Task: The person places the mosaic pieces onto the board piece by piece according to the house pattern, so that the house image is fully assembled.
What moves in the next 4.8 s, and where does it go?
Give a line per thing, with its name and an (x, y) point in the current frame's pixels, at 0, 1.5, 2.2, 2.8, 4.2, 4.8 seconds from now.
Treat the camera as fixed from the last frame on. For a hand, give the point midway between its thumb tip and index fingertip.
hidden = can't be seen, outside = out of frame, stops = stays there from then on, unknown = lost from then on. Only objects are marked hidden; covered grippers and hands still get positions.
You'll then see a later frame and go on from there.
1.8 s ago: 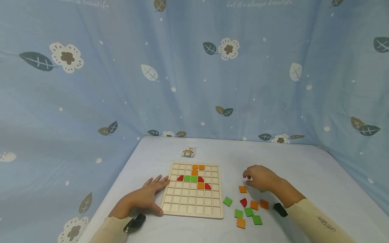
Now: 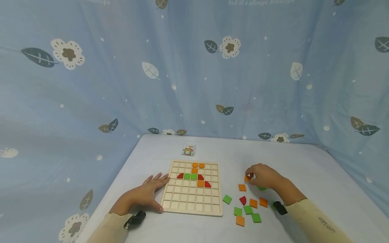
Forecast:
orange square tile: (247, 178) (204, 179) (196, 180) (194, 181) stops
right hand: (247, 183) (202, 182) (193, 184) (192, 185) (212, 181) (236, 186)

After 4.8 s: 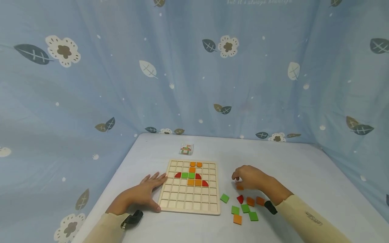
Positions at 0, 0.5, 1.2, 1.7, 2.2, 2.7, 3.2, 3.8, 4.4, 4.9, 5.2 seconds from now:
orange square tile: (239, 186) (239, 186) (230, 183) (215, 181) (202, 180) (192, 181) (187, 181) (184, 181) stops
right hand: (234, 185) (240, 190) (229, 186) (213, 185) (201, 183) (190, 184) (184, 185) (182, 185) (181, 186) (182, 186) (192, 184)

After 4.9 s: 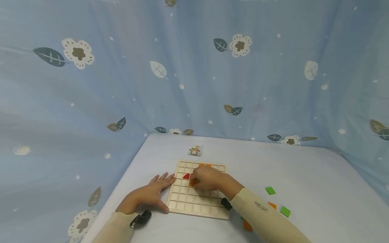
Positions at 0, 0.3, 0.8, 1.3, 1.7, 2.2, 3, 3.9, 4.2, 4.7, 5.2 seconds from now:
orange square tile: (272, 205) (272, 205) (272, 205) (272, 205) (272, 205) (272, 206) (259, 195) (217, 177) (204, 179) (191, 179) (186, 180)
right hand: (191, 187) (201, 186) (220, 190) (248, 189) (260, 198) (269, 212) (256, 202) (214, 182) (200, 184) (187, 184) (182, 185)

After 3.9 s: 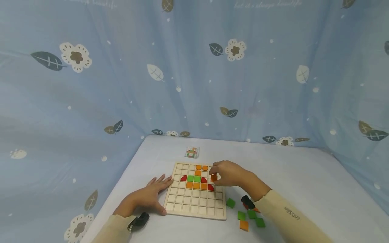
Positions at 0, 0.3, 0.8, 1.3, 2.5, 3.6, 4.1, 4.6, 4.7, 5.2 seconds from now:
orange square tile: (214, 178) (201, 180) (188, 181) (183, 182) stops
red quarter-circle tile: (246, 206) (246, 206) (246, 206) (246, 206) (246, 206) (246, 206) (246, 206) (246, 204) (244, 203) (243, 195)
right hand: (211, 183) (197, 186) (184, 186) (179, 187) (178, 188) (212, 187) (238, 196) (245, 205) (243, 206) (242, 204)

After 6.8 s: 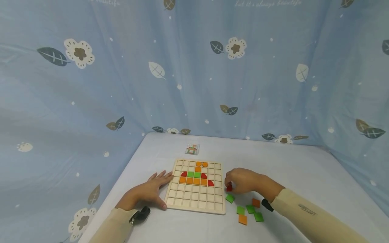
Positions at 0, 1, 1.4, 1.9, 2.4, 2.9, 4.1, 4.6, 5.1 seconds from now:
red quarter-circle tile: (229, 188) (199, 177) (186, 179) (176, 176) (174, 179) stops
right hand: (228, 193) (197, 184) (183, 183) (173, 181) (172, 182) (172, 183) (203, 189) (228, 190) (248, 189)

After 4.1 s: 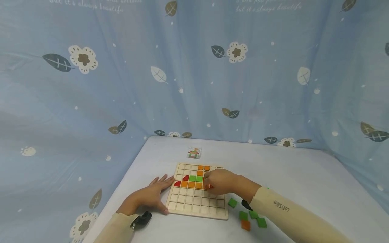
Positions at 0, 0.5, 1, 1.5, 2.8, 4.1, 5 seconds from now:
green square tile: (266, 191) (266, 191) (266, 191) (266, 191) (263, 189) (228, 187) (211, 190)
right hand: (206, 193) (231, 194) (251, 192) (268, 192) (263, 194) (225, 190) (206, 196)

